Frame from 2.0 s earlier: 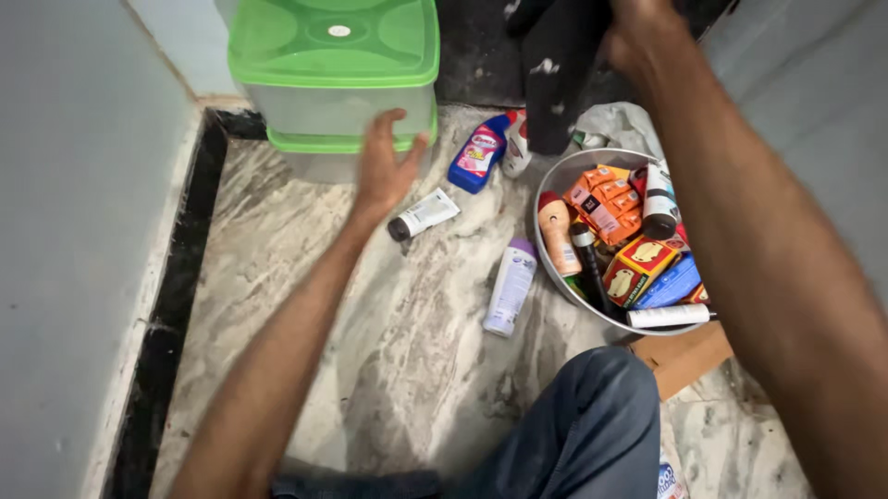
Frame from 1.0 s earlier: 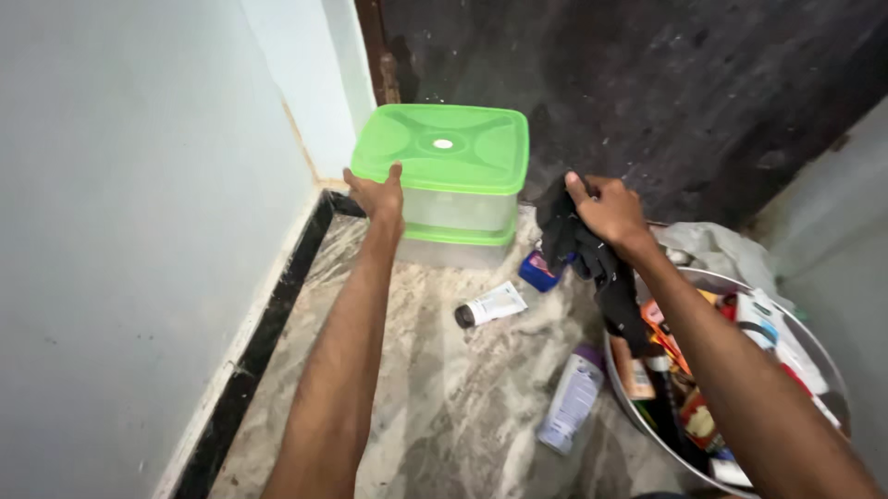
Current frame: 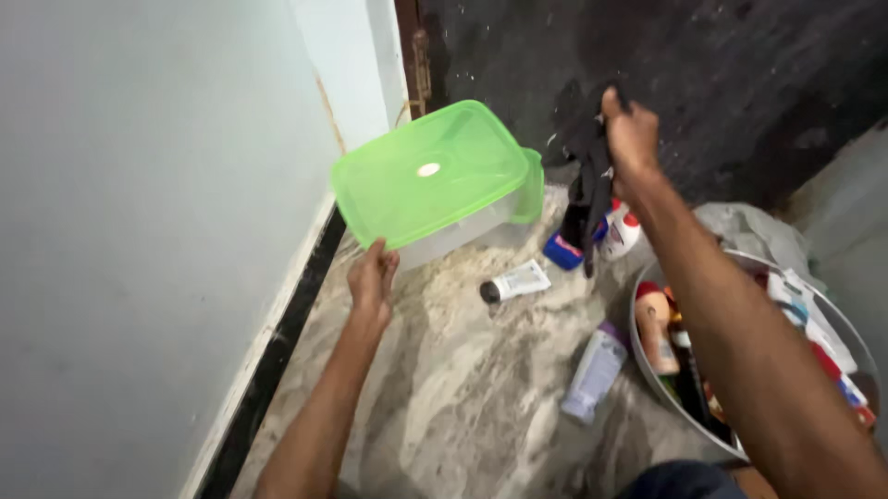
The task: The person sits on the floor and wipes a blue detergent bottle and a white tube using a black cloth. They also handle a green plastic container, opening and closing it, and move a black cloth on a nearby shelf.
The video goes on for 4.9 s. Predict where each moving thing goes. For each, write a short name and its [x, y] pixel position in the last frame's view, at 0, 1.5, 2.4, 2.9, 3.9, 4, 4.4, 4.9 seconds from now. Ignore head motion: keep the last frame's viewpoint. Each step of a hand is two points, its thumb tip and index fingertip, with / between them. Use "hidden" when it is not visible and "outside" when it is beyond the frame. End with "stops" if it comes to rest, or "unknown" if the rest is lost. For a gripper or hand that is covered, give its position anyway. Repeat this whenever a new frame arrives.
black patterned cloth: [588, 180] [409, 24] [310, 104] outside hidden hidden hidden hidden
green plastic lid: [429, 171] [396, 304] [396, 304] [396, 304] [417, 264] [412, 264] [387, 284] [397, 289]
clear plastic container: [451, 236] [398, 399] [398, 399] [398, 399] [415, 341] [410, 348] [408, 351] [416, 353]
left hand: [380, 245]/[382, 256] [367, 138]/[331, 83] [239, 51]/outside outside unknown
right hand: [608, 91]/[595, 103] outside outside [299, 57]/[316, 36] [442, 285]/[468, 256] [440, 289]/[464, 258] [420, 247]/[441, 228] [406, 229]/[432, 210]

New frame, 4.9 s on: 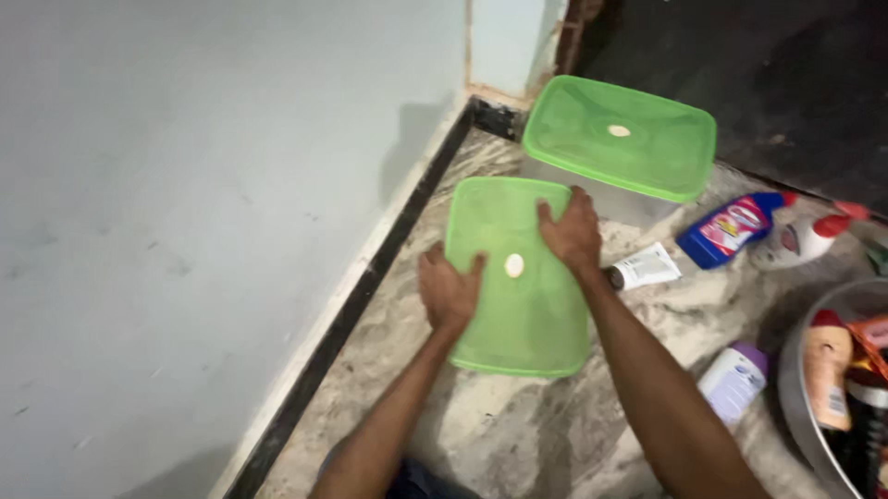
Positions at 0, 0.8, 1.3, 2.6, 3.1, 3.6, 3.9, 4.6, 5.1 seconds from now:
green plastic lid: [515, 268] [514, 261] [512, 264] [750, 78] [572, 125] [425, 70] [421, 152] [441, 110] [486, 119]
clear plastic container: [516, 340] [515, 324] [515, 328] [495, 272] [500, 282] [504, 278] [497, 280] [505, 282] [496, 288]
left hand: [487, 256]/[441, 241] [482, 244]/[440, 241] [485, 244]/[441, 232] [435, 292]/[425, 280] [437, 294]/[428, 272] [434, 295]/[425, 273] [435, 276]/[397, 250] [421, 157]/[419, 168] [434, 171]/[404, 161]
right hand: [541, 202]/[574, 185] [452, 185]/[466, 172] [460, 175]/[474, 162] [782, 20]/outside outside outside [479, 45]/[464, 41] [543, 229]/[550, 175] [594, 238]/[597, 221]

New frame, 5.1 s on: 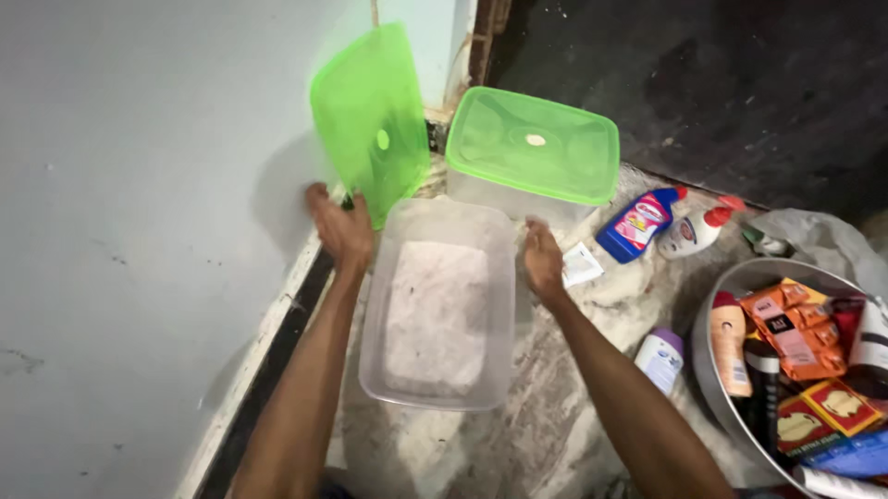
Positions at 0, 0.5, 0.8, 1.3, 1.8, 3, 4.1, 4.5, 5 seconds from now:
clear plastic container: [438, 305] [440, 309] [438, 306] [434, 299] [422, 293] [398, 303] stops
green plastic lid: [534, 143] [534, 143] [533, 143] [544, 176] [550, 228] [559, 254] [556, 239] [558, 252] [552, 249]
clear plastic container: [520, 204] [520, 204] [518, 204] [530, 257] [537, 295] [563, 309] [564, 283] [573, 278] [569, 267]
white tube with black cap: [579, 266] [623, 281] [643, 295] stops
left hand: [357, 193]/[324, 185] [420, 266]/[390, 230] [409, 259]/[383, 225] [401, 256]/[373, 228] [378, 276]/[348, 242] [531, 286]/[515, 256] [540, 266]/[520, 233] [523, 187]/[480, 177] [522, 180]/[478, 173]
right hand: [527, 243]/[528, 226] [608, 307]/[610, 296] [583, 192]/[606, 188] [561, 256]/[558, 260] [542, 295]/[531, 297] [565, 230]/[596, 199] [559, 173]/[567, 158] [565, 176]/[573, 171] [556, 160]/[561, 163]

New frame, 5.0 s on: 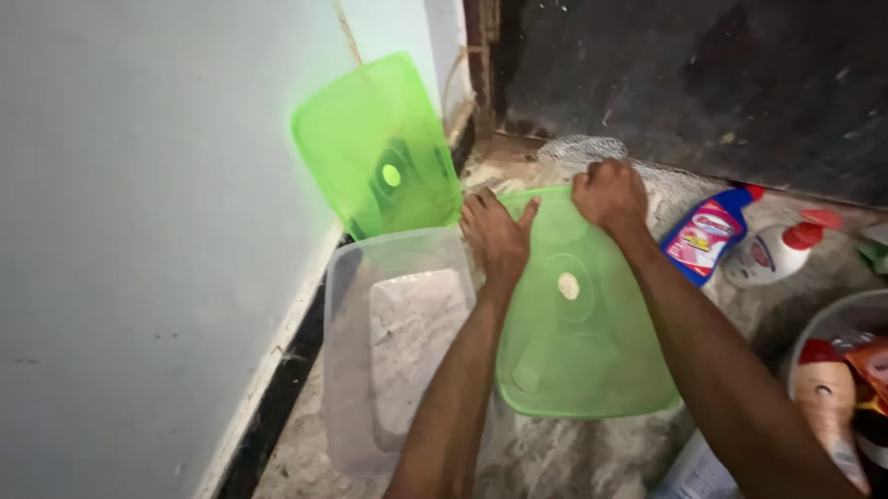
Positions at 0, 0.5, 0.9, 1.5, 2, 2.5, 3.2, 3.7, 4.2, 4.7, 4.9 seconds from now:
green plastic lid: [572, 294] [572, 298] [550, 292] [577, 309] [584, 331] [593, 319] [597, 256] [508, 149] [572, 204] [557, 141] [547, 70]
clear plastic container: [576, 347] [560, 328] [594, 409] outside outside outside hidden hidden hidden hidden outside
left hand: [540, 200]/[486, 193] [544, 202]/[499, 193] [510, 195]/[473, 196] [538, 193]/[501, 184] [506, 217]/[503, 213] [463, 220]/[504, 215] [523, 245]/[516, 228] [545, 242]/[527, 213] [519, 192]/[427, 114] [442, 146]/[433, 140] [446, 104]/[441, 108]
right hand: [583, 173]/[592, 175] [580, 168]/[591, 180] [593, 162]/[601, 157] [652, 278]/[655, 259] [664, 294]/[664, 289] [700, 277]/[705, 270] [752, 252]/[753, 236] [599, 347]/[617, 295] [657, 201]/[642, 193] [641, 276]/[697, 212] [636, 353]/[666, 289]

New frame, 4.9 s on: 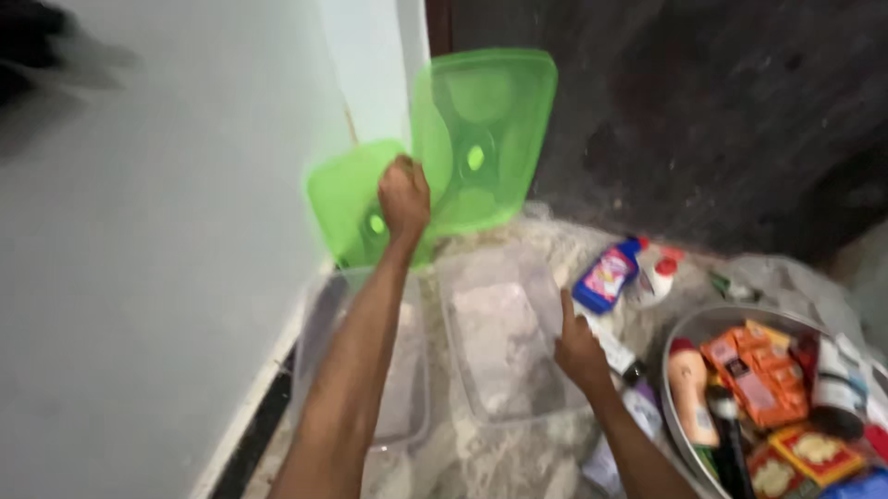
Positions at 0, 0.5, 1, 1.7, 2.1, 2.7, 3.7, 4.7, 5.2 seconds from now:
black patterned cloth: [25, 39] [25, 39] [25, 39] [25, 39] [25, 39] [25, 39] [548, 68] [658, 179] [616, 180]
clear plastic container: [375, 358] [375, 358] [375, 358] [372, 317] [371, 318] [375, 325] stops
green plastic lid: [477, 146] [478, 171] [485, 189] stops
clear plastic container: [508, 333] [505, 302] [493, 323] [493, 334] [495, 337] [509, 339] stops
left hand: [415, 164]/[411, 166] [426, 179]/[421, 183] [407, 251]/[392, 232] [437, 277]/[419, 265] [438, 277]/[423, 271] [5, 0]/outside outside [742, 358]/[659, 259] [673, 304]/[633, 263]
right hand: [554, 340]/[568, 290] [560, 343]/[565, 289] [556, 336]/[562, 288] [554, 353]/[557, 296] [554, 354]/[560, 297] [527, 325]/[550, 275] [674, 264]/[590, 189] outside/[772, 247] [850, 218]/[738, 208]

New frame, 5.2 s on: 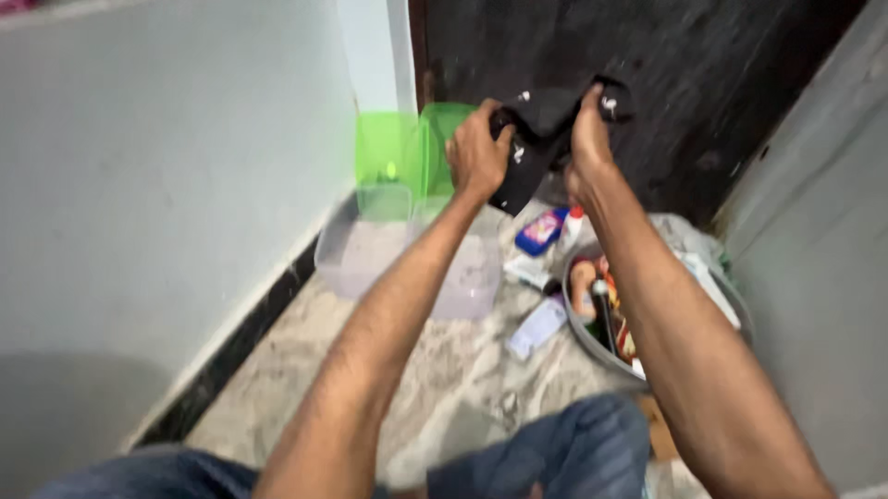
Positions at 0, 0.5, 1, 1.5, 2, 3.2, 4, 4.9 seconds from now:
black patterned cloth: [541, 139] [570, 127] [581, 142] [594, 161] [538, 175] [586, 273] [570, 269] [580, 262]
blue detergent bottle: [542, 230] [542, 230] [542, 230] [542, 230] [542, 230] [542, 230] [557, 198] [515, 168]
left hand: [516, 127]/[499, 110] [549, 82]/[540, 74] [543, 89]/[552, 104] [557, 134]/[566, 123] [526, 123]/[534, 110] [575, 167]/[572, 166] [557, 229]/[530, 200] [485, 177]/[525, 183]
right hand: [595, 85]/[567, 102] [619, 48]/[598, 69] [627, 88]/[627, 84] [627, 115]/[626, 98] [582, 148]/[587, 145] [589, 244]/[606, 238] [573, 279]/[585, 254] [579, 233]/[601, 227]

